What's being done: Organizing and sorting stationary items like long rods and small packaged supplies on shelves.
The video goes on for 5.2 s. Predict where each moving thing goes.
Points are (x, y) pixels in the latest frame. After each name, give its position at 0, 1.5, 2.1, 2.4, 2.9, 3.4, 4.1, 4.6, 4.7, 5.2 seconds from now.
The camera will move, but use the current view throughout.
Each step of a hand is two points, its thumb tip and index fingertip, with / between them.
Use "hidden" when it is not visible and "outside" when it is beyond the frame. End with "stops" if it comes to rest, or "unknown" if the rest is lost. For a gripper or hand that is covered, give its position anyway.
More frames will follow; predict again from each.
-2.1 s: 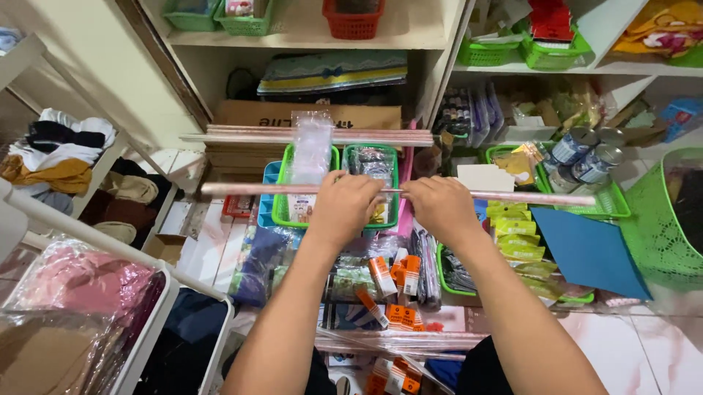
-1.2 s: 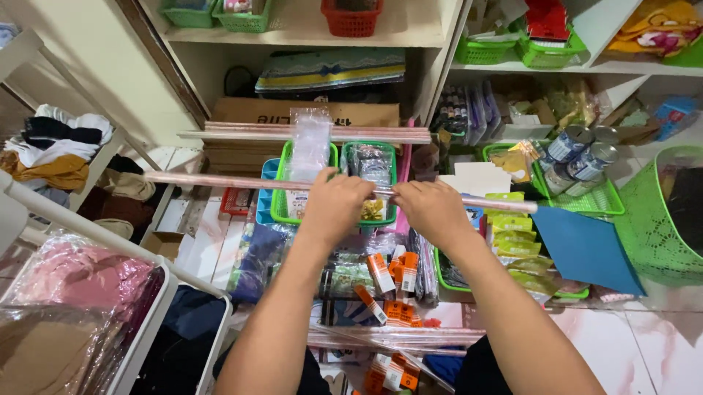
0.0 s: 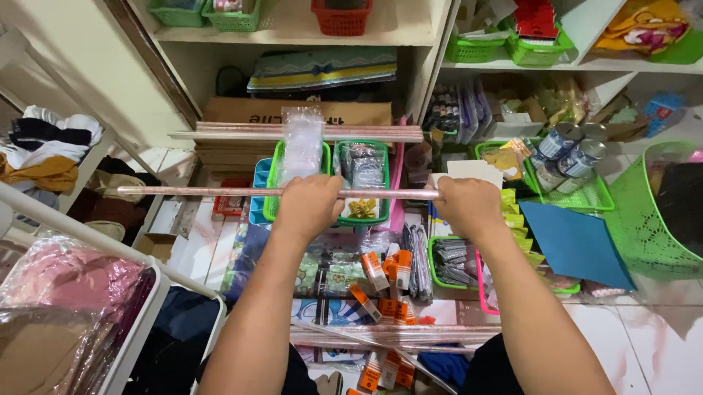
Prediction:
long pink rod-like roll of plastic film: (304, 193) (306, 197) (298, 199) (320, 204) (287, 195) (272, 194) (277, 199) (283, 201) (294, 203) (309, 207)
left hand: (338, 199)/(335, 189) (377, 194)/(370, 194) (367, 206)/(358, 189) (368, 203)/(360, 196) (360, 198)/(361, 191) (355, 194)/(358, 190) (354, 201)/(358, 197) (364, 204)/(367, 196) (373, 211)/(373, 198) (384, 212)/(377, 206)
right hand: (439, 193)/(445, 194) (413, 198)/(422, 198) (440, 195)/(435, 184) (436, 197)/(436, 183) (433, 197)/(435, 191) (440, 198)/(434, 190) (451, 210)/(435, 202) (436, 208)/(421, 196) (416, 212)/(413, 197) (404, 213)/(404, 204)

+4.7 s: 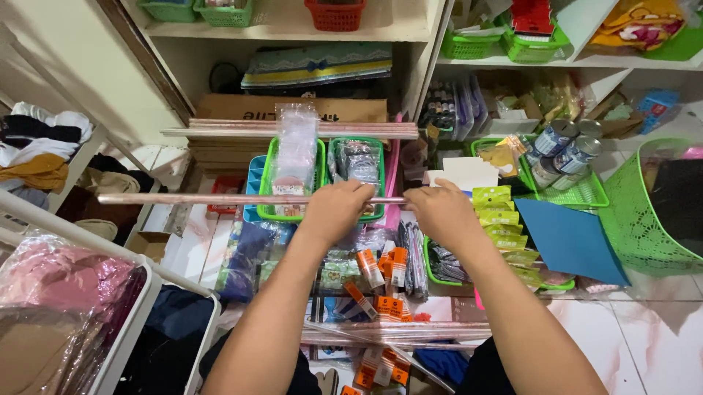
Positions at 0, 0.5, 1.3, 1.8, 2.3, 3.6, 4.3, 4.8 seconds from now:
long pink rod-like roll of plastic film: (288, 200) (303, 205) (340, 204) (362, 198) (390, 201) (442, 194) (404, 208) (383, 203)
left hand: (368, 208)/(368, 195) (379, 209)/(372, 203) (357, 207)/(354, 206) (355, 206)/(354, 200) (367, 207)/(364, 200) (297, 204)/(298, 202) (385, 220)/(383, 199) (374, 207)/(375, 207)
right hand: (411, 209)/(408, 194) (399, 210)/(399, 201) (404, 204)/(407, 202) (397, 205)/(398, 187) (417, 202)/(417, 202) (433, 194)/(428, 192) (401, 208)/(401, 205) (407, 209)/(406, 202)

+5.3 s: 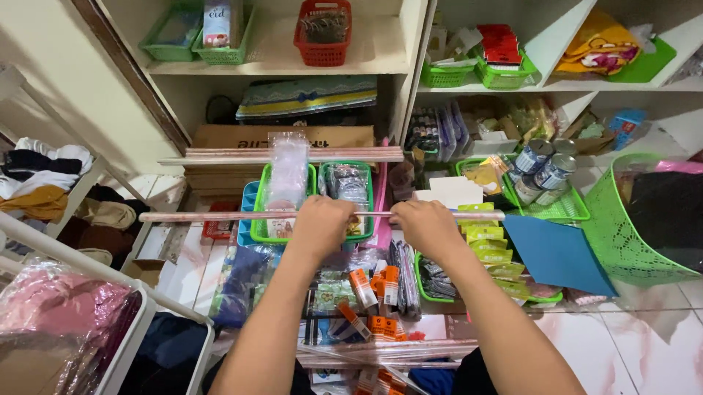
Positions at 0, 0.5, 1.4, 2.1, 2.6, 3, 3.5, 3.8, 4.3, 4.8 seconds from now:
long pink rod-like roll of plastic film: (324, 215) (328, 216) (325, 214) (297, 204) (300, 215) (309, 222) (321, 214) (338, 213) (358, 208) (393, 213)
left hand: (351, 220)/(351, 221) (350, 223)/(360, 211) (364, 221)/(366, 212) (355, 209)/(357, 203) (360, 223)/(351, 210) (355, 225)/(341, 219) (346, 223)/(336, 211) (353, 224)/(344, 214) (332, 214)/(323, 212) (345, 211)/(338, 212)
right hand: (393, 218)/(393, 211) (395, 226)/(397, 202) (404, 220)/(406, 212) (419, 219)/(423, 212) (431, 211)/(439, 213) (436, 204)/(439, 207) (415, 197)/(424, 205) (402, 206)/(409, 210) (398, 197)/(407, 205) (388, 212)/(397, 211)

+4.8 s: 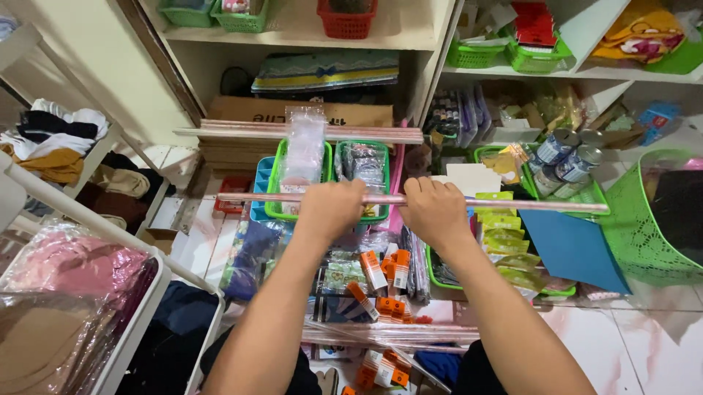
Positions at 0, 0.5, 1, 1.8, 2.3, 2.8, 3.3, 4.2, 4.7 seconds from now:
long pink rod-like roll of plastic film: (409, 200) (435, 197) (440, 197) (449, 194) (434, 197) (425, 204) (426, 204) (429, 198) (440, 196)
left hand: (359, 194)/(352, 195) (334, 200)/(329, 194) (308, 187)/(299, 192) (318, 206)/(303, 200) (330, 207)/(318, 195) (355, 211)/(346, 201) (356, 210)/(348, 199) (325, 189)/(314, 194) (314, 195)/(307, 190)
right hand: (404, 197)/(414, 197) (431, 190)/(434, 195) (434, 187)/(435, 188) (426, 181)/(436, 187) (420, 185)/(432, 193) (417, 197)/(421, 200) (419, 198)/(424, 200) (431, 194)/(433, 195) (434, 187)/(439, 192)

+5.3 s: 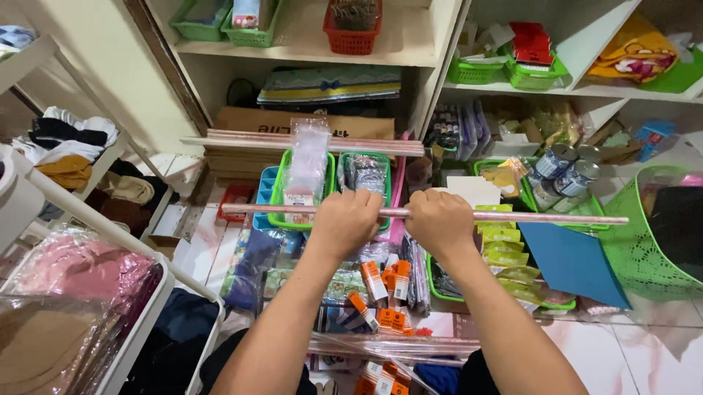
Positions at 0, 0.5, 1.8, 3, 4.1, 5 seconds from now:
long pink rod-like roll of plastic film: (423, 214) (406, 214) (344, 206) (315, 197) (341, 212) (326, 205)
left hand: (376, 216)/(368, 207) (391, 218)/(381, 213) (344, 201)/(341, 201) (313, 205)/(310, 193) (354, 222)/(343, 205) (344, 214)/(327, 207)
right hand: (411, 203)/(421, 210) (408, 204)/(414, 210) (429, 209)/(434, 211) (451, 204)/(456, 207) (413, 213)/(425, 217) (422, 213)/(432, 205)

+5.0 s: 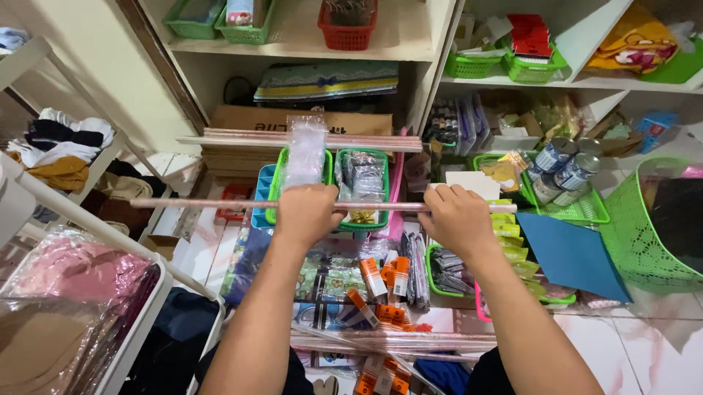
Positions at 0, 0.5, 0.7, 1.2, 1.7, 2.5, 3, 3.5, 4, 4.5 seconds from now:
long pink rod-like roll of plastic film: (325, 205) (334, 203) (322, 205) (309, 199) (316, 204) (342, 212) (354, 210) (345, 214) (334, 212) (321, 210)
left hand: (344, 213)/(326, 207) (339, 212)/(333, 199) (331, 211)/(326, 201) (330, 203)/(320, 199) (338, 199)/(326, 203) (349, 210)/(343, 208) (364, 211)/(355, 211) (367, 214)/(359, 212) (374, 221)/(365, 218) (360, 212)/(361, 208)
right hand: (421, 211)/(431, 204) (435, 206)/(448, 205) (442, 213)/(454, 211) (445, 202)/(454, 201) (450, 199)/(461, 200) (412, 213)/(417, 206) (404, 212)/(413, 205) (394, 218)/(397, 212) (391, 224)/(396, 216) (403, 220)/(407, 219)

